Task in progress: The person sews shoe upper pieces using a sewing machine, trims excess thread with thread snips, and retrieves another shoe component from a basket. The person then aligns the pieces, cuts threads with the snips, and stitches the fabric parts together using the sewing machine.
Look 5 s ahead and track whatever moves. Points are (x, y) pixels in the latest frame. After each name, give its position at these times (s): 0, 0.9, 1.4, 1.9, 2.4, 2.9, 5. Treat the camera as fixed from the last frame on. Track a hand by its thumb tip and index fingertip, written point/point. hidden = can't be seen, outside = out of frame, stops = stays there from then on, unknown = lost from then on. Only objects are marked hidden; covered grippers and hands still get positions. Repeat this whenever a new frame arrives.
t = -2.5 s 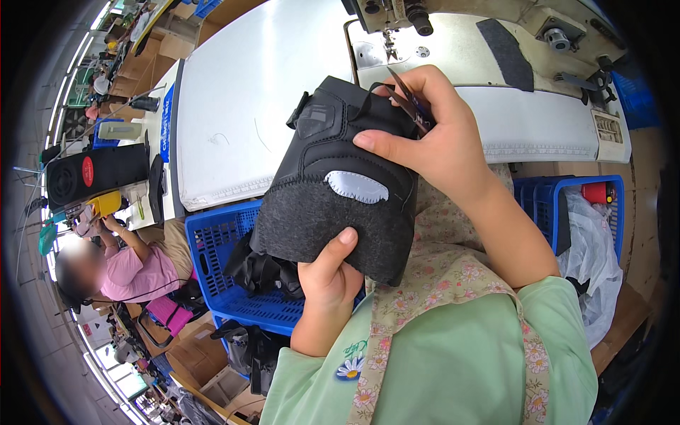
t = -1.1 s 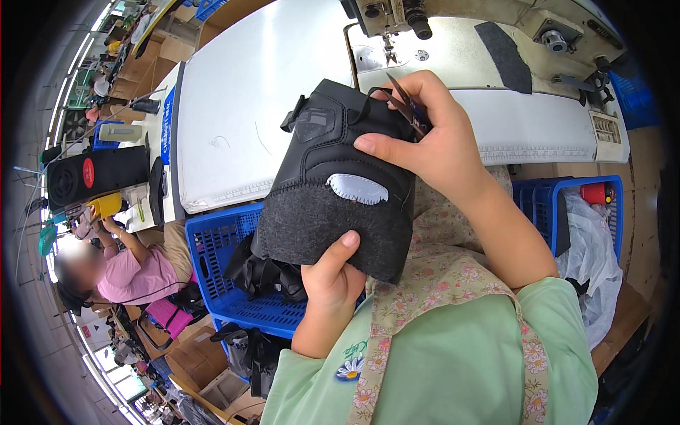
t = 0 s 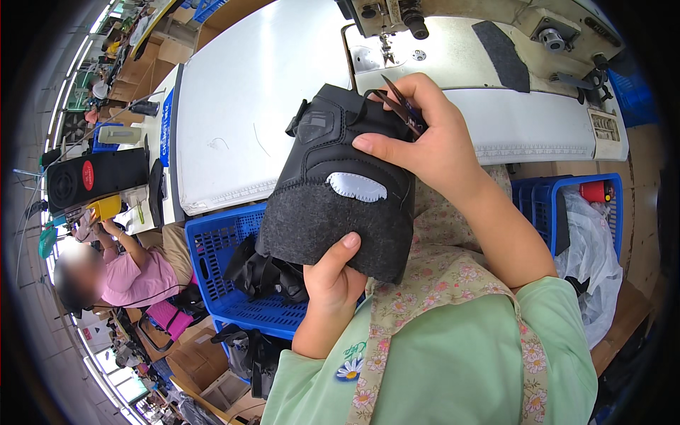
black shoe upper: (342, 184) (284, 174) (287, 148) (312, 154) (333, 112) (349, 93) (354, 76)
blue-handled thread snips: (404, 108) (414, 109) (506, 107) stops
right hand: (358, 146)/(387, 103) (391, 120)/(396, 88) (455, 136)/(458, 99) (355, 145)/(342, 131) (396, 119)/(385, 116) (419, 134)/(399, 121) (409, 123)/(409, 91)

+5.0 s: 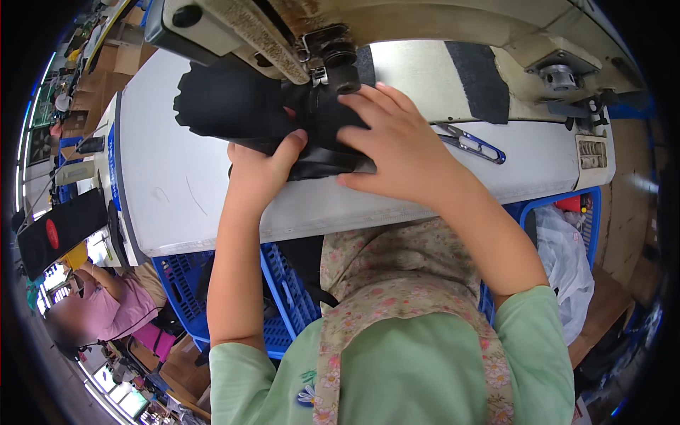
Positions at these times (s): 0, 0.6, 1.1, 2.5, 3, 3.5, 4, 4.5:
black shoe upper: (282, 117) (281, 115) (285, 113) (286, 110) (287, 106) (286, 102) (286, 99) (282, 107)
left hand: (294, 136)/(284, 123) (307, 142)/(294, 111) (310, 135)/(295, 106) (300, 128)/(291, 101) (314, 126)/(299, 109) (319, 120)/(301, 106) (316, 111)/(302, 96) (318, 120)/(301, 104)
right hand: (349, 174)/(350, 131) (351, 180)/(346, 111) (351, 174)/(348, 109) (340, 172)/(348, 104) (343, 168)/(346, 100) (350, 160)/(345, 95) (362, 147)/(345, 83) (358, 153)/(352, 101)

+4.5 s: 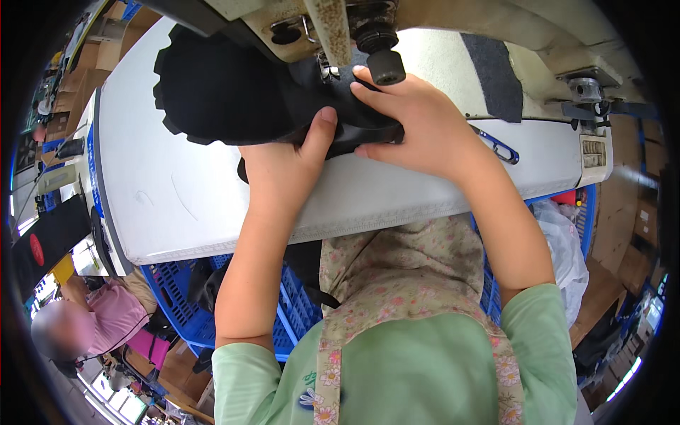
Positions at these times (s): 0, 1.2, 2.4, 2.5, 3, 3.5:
black shoe upper: (282, 96) (282, 87) (300, 86) (290, 91) (273, 95) (281, 90)
left hand: (325, 112)/(304, 93) (337, 92)/(307, 84) (301, 130)/(292, 121) (296, 162)/(293, 146) (343, 140)/(320, 97) (359, 135)/(331, 98)
right hand: (368, 148)/(363, 91) (377, 121)/(356, 66) (425, 129)/(423, 84) (511, 138)/(512, 117) unknown

